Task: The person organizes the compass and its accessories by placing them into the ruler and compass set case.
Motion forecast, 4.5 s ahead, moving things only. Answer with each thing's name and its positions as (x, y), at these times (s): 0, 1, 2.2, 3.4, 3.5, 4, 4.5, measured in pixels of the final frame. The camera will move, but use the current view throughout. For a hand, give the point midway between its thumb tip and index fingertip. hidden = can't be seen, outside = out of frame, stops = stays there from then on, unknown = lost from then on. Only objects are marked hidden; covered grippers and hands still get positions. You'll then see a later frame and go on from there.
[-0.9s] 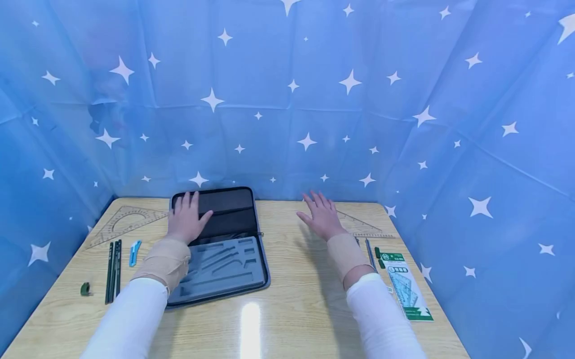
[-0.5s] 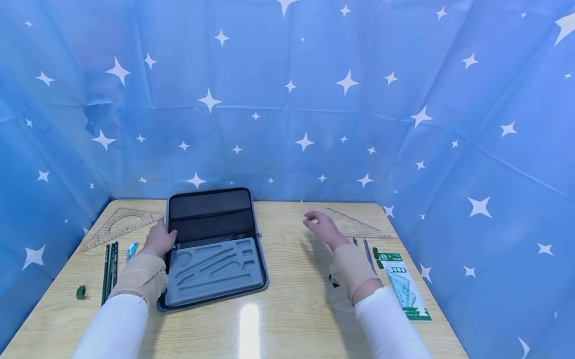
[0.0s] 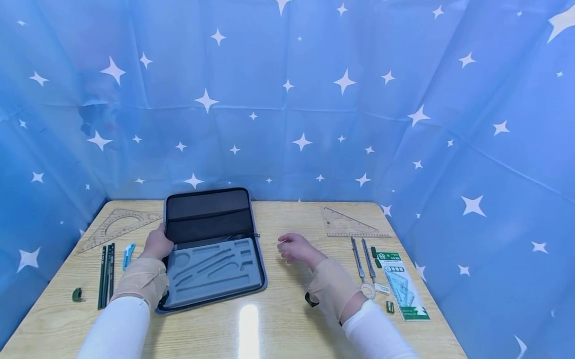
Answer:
open black zip case with gray foam insert: (211, 246) (218, 249) (247, 256) (253, 257) stops
left hand: (171, 234) (179, 237) (211, 239) (217, 240) (216, 240) (211, 236) (150, 247)
right hand: (286, 244) (293, 242) (307, 245) (306, 239) stops

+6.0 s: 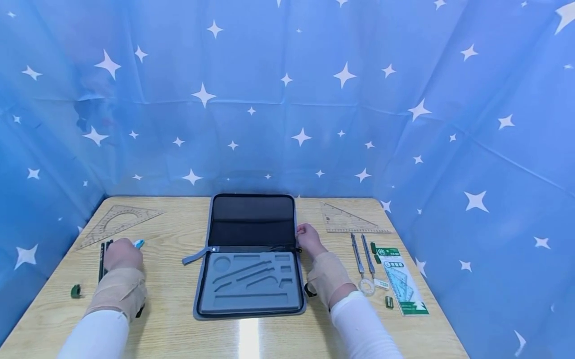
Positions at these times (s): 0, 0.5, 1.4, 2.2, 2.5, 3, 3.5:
small blue utility knife: (137, 246) (183, 230) (263, 275) (267, 280) (268, 280) (268, 280) (262, 282)
left hand: (137, 254) (187, 233) (268, 277) (271, 285) (272, 284) (270, 283) (246, 256)

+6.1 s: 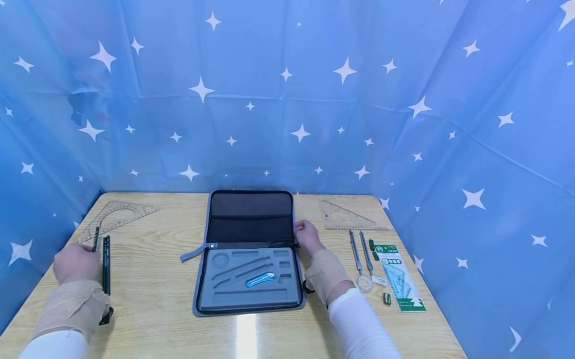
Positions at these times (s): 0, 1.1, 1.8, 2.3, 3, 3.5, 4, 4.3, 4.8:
dark green pencil: hidden (207, 246) (254, 284) (259, 293) (260, 292) (260, 292) (260, 293) (259, 292) (250, 293)

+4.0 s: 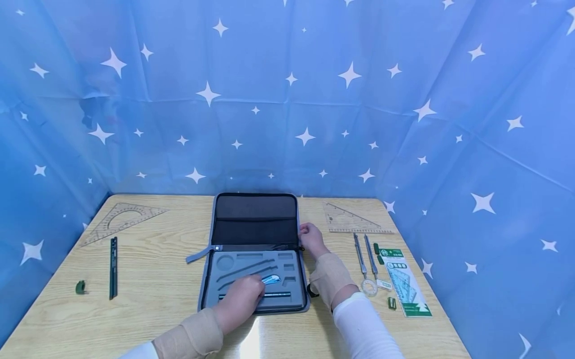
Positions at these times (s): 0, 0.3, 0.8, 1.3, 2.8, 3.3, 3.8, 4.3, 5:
dark green pencil: (111, 269) (111, 269) (111, 269) hidden hidden hidden hidden (111, 247) (196, 244)
left hand: (267, 296) (268, 296) (223, 246) (146, 241) unknown

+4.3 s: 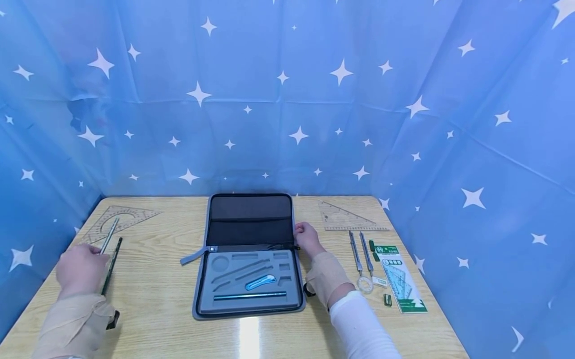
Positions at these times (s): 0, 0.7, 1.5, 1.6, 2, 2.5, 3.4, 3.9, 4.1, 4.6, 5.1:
dark green pencil: (102, 250) (189, 245) (214, 254) (217, 255) (234, 268) (251, 294) (251, 295) stops
left hand: (110, 255) (190, 251) (218, 255) (221, 257) (237, 271) (254, 293) (255, 300) stops

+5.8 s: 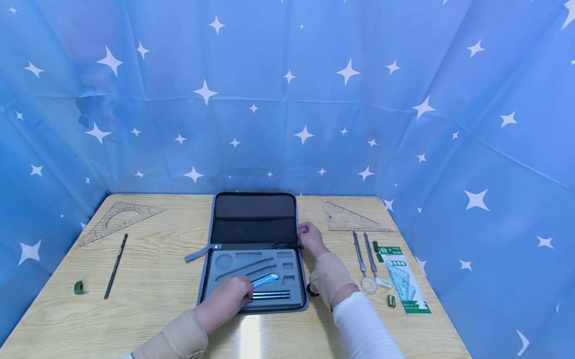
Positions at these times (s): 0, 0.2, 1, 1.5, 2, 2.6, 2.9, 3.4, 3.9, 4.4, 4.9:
dark green pencil: (116, 265) (116, 265) (116, 265) (118, 259) (119, 259) (118, 256) (124, 251) (148, 242) (172, 241) (195, 243) (228, 258)
left hand: (258, 300) (258, 300) (151, 243) (119, 262) (120, 266) (120, 261) (126, 256) (152, 247) (177, 244) (200, 245) (234, 260)

